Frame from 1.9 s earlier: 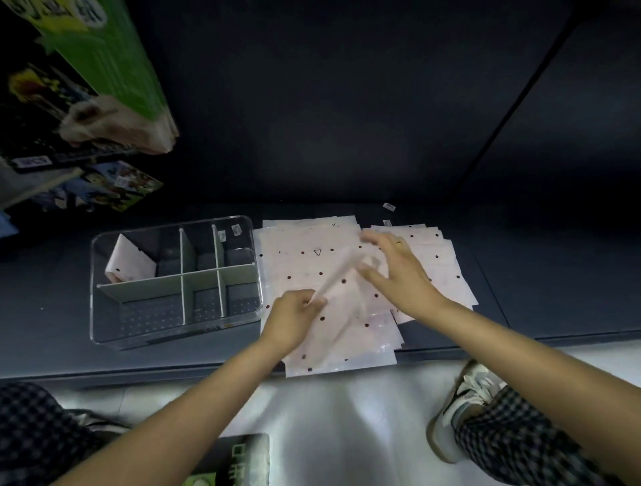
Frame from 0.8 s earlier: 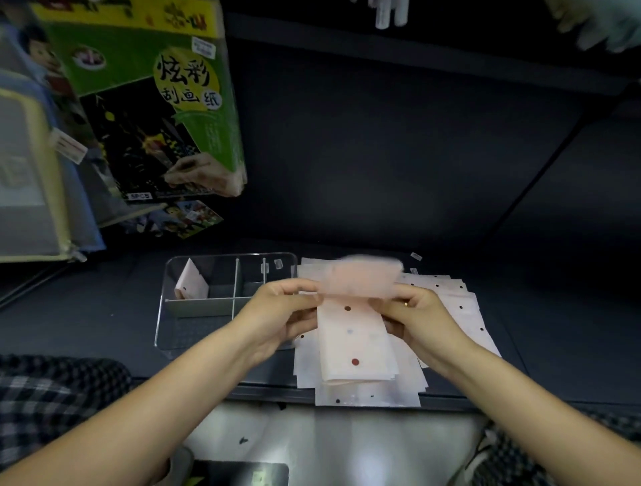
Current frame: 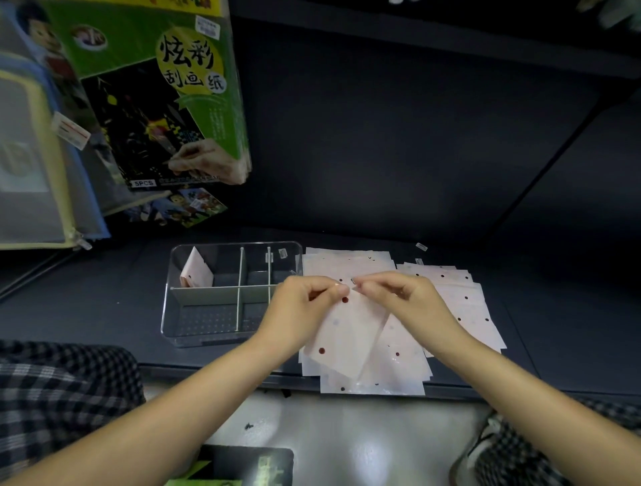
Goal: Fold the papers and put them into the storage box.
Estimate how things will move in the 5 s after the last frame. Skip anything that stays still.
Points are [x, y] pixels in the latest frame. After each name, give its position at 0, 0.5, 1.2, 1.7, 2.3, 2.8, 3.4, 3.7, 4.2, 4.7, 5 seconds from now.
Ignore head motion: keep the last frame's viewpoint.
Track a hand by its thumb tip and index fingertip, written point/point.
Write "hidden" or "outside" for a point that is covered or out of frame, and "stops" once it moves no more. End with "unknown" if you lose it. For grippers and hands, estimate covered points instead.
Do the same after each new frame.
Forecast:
pink dotted paper: [349, 333] [354, 306] [262, 263] [211, 263] [190, 269] [196, 272] stops
pink dotted paper: [391, 356] [391, 356] [391, 356] [391, 356] [391, 356] [391, 356] [396, 292] [399, 289] [401, 288] [415, 283] [406, 259]
left hand: [345, 286]/[349, 303] [330, 310]/[334, 313] [200, 266]/[203, 264] [190, 280]/[189, 272] [178, 281]/[180, 277] [278, 322]/[277, 313] [312, 347]/[307, 338] [351, 393]/[351, 365] [344, 376]/[347, 380] [349, 338]/[351, 344] [341, 318]/[344, 304]
right hand: [366, 285]/[351, 287] [373, 278]/[366, 282] [268, 268]/[267, 263] [215, 263]/[218, 261] [190, 290]/[196, 267] [376, 376]/[375, 343] [396, 384]/[395, 384] [387, 391]/[395, 389] [385, 386]/[387, 387] [387, 362]/[391, 360] [377, 311]/[388, 318]

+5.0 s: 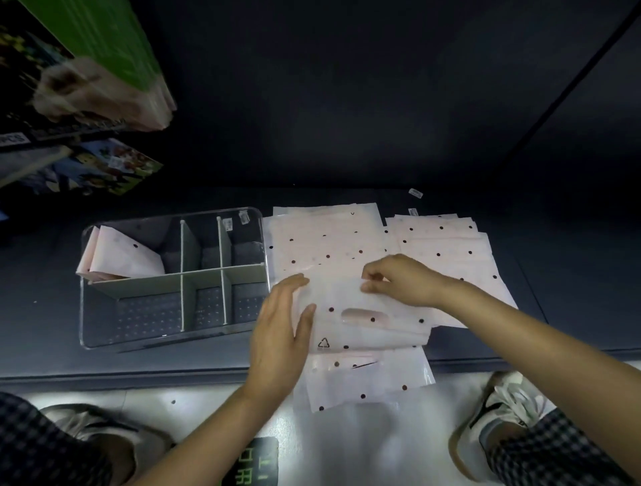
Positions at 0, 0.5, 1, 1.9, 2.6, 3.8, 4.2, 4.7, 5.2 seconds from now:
pink dotted paper: [359, 306] [344, 304] [347, 329] [342, 338] [345, 338] [347, 328] [347, 329] [356, 330] [349, 339]
left hand: [311, 304]/[313, 285] [329, 379]/[324, 329] [340, 384]/[329, 333] [334, 373]/[327, 333] [304, 346]/[301, 361] [353, 370]/[339, 316] [355, 376]/[353, 326] [346, 375]/[343, 336] [316, 364]/[332, 344]
right hand: [360, 286]/[374, 293] [331, 261]/[334, 260] [319, 358]/[319, 322] [382, 343]/[377, 337] [363, 317]/[368, 316] [345, 342]/[356, 307] [377, 320]/[379, 301] [374, 326]/[376, 324] [398, 365]/[368, 321]

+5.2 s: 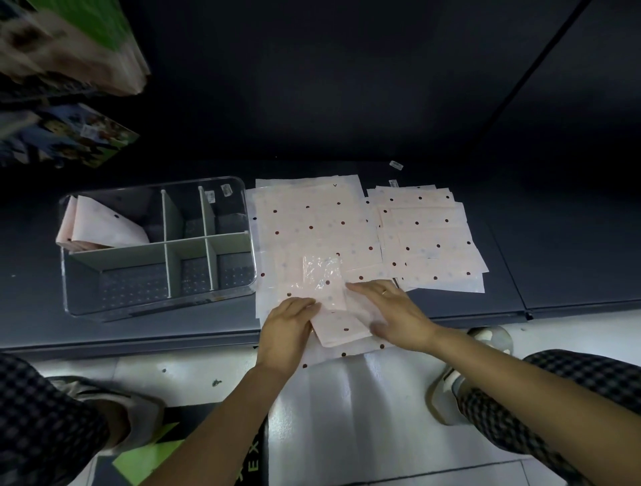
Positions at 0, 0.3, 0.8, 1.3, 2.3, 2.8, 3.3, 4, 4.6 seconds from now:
pink dotted paper: [105, 224] [105, 224] [105, 224] [105, 224] [105, 224] [105, 224] [109, 227] [103, 225] [84, 216]
pink dotted paper: [333, 303] [330, 303] [323, 287] [328, 294] [325, 276] [264, 245] [148, 207] [127, 213] [102, 223]
left hand: [301, 326]/[316, 307] [305, 327]/[310, 317] [305, 302]/[297, 292] [339, 352]/[340, 302] [321, 307]/[309, 270] [234, 241]/[234, 246] [90, 221]/[93, 213] [73, 223]/[84, 222] [85, 228]/[86, 224]
right hand: [378, 323]/[350, 285] [350, 318]/[332, 306] [334, 291]/[355, 299] [340, 260]/[334, 259] [323, 258]/[336, 257] [280, 239]/[294, 212] [156, 198]/[153, 199] [128, 202]/[135, 195] [117, 251]/[120, 227]

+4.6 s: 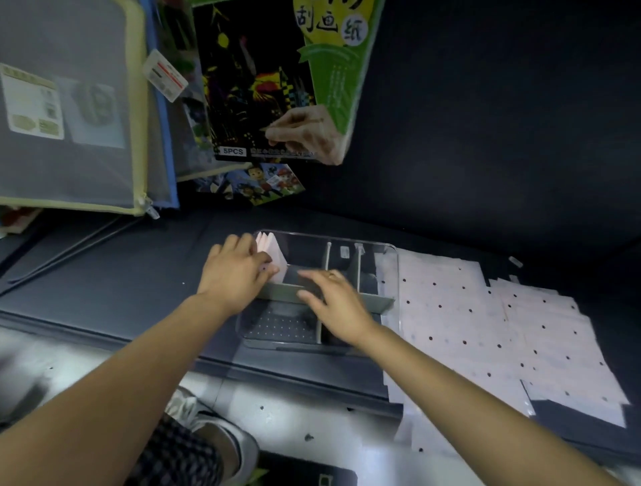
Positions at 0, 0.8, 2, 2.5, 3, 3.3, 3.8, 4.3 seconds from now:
pink dotted paper: [274, 259] [300, 263] stops
pink dotted paper: [456, 356] [446, 378] [448, 357] [464, 350] [451, 354] [446, 352] [458, 375] [448, 383]
left hand: [275, 263]/[267, 258] [427, 454]/[446, 400] [455, 420]/[444, 380] [454, 422]/[454, 373] [442, 416]/[421, 369] [444, 401]/[432, 370] [439, 385]/[438, 388] [456, 438]/[455, 388]
right hand: [299, 291]/[298, 269] [504, 440]/[511, 436] [491, 323]/[485, 324] [490, 432]/[489, 384] [479, 404]/[485, 400] [481, 385]/[478, 384] [495, 411]/[492, 400] [463, 377]/[465, 363]

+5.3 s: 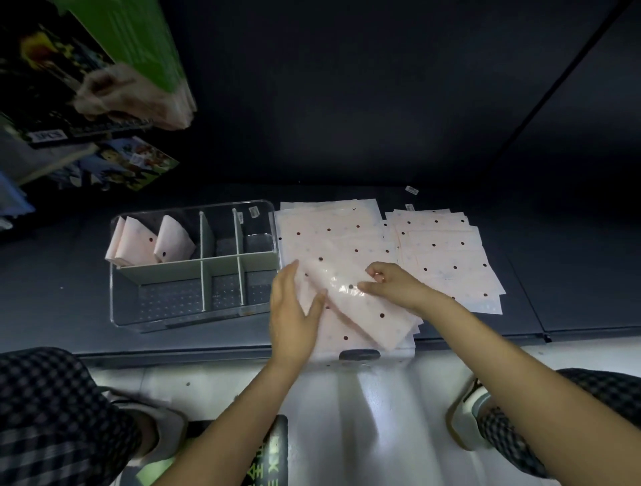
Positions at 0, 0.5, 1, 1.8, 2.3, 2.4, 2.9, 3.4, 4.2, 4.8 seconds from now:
pink dotted paper: [135, 243] [135, 243] [135, 243] [135, 243] [135, 243] [132, 229] [132, 233] [125, 236] [129, 240] [129, 240]
pink dotted paper: [173, 240] [173, 240] [173, 240] [173, 240] [173, 240] [170, 229] [149, 236] [134, 237] stops
pink dotted paper: [359, 299] [348, 297] [349, 321] [336, 305] [286, 261] [263, 254] [167, 226] [155, 241] [165, 241] [165, 241]
left hand: [323, 287]/[299, 259] [326, 296]/[330, 295] [308, 287]/[326, 283] [329, 291]/[331, 294] [212, 244]/[212, 238] [170, 243]/[171, 239] [140, 251]/[140, 244] [139, 253]/[134, 247] [325, 394]/[346, 340] [323, 281]/[320, 268]
right hand: [356, 283]/[366, 283] [353, 289]/[356, 287] [363, 288]/[352, 288] [347, 277]/[364, 301] [298, 265]/[292, 256] [274, 256]/[270, 248] [172, 225]/[176, 217] [191, 254]/[193, 235] [401, 350]/[407, 345] [393, 269]/[390, 279]

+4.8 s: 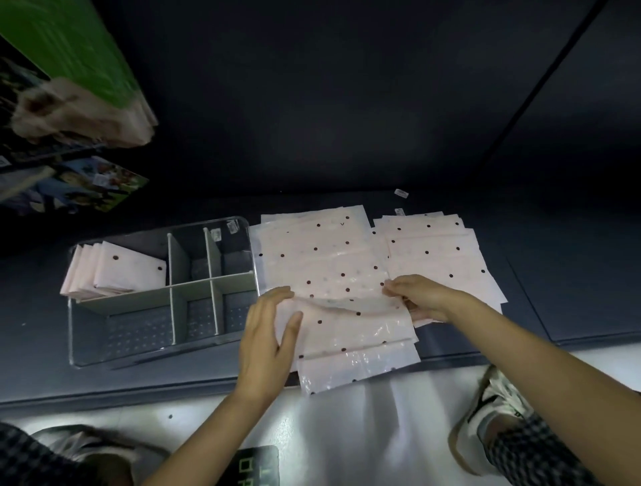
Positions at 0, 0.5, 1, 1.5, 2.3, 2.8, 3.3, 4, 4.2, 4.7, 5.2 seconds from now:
pink dotted paper: [348, 319] [339, 327] [344, 337] [350, 335] [346, 318] [338, 324] [339, 321] [338, 333] [337, 343] [334, 348] [326, 327]
left hand: [299, 307]/[297, 292] [322, 389]/[323, 359] [323, 396]/[324, 372] [327, 371]/[320, 362] [307, 330]/[297, 299] [339, 374]/[339, 328] [343, 374]/[342, 329] [333, 383]/[331, 341] [331, 406]/[324, 356] [307, 375]/[336, 339] [304, 350]/[302, 343]
right hand: [382, 283]/[380, 294] [372, 332]/[368, 300] [386, 376]/[382, 355] [390, 365]/[394, 360] [371, 291]/[367, 296] [344, 299]/[339, 287] [368, 312]/[366, 286] [352, 344]/[353, 350] [350, 368]/[349, 368] [386, 350]/[363, 323] [338, 339]/[355, 348]

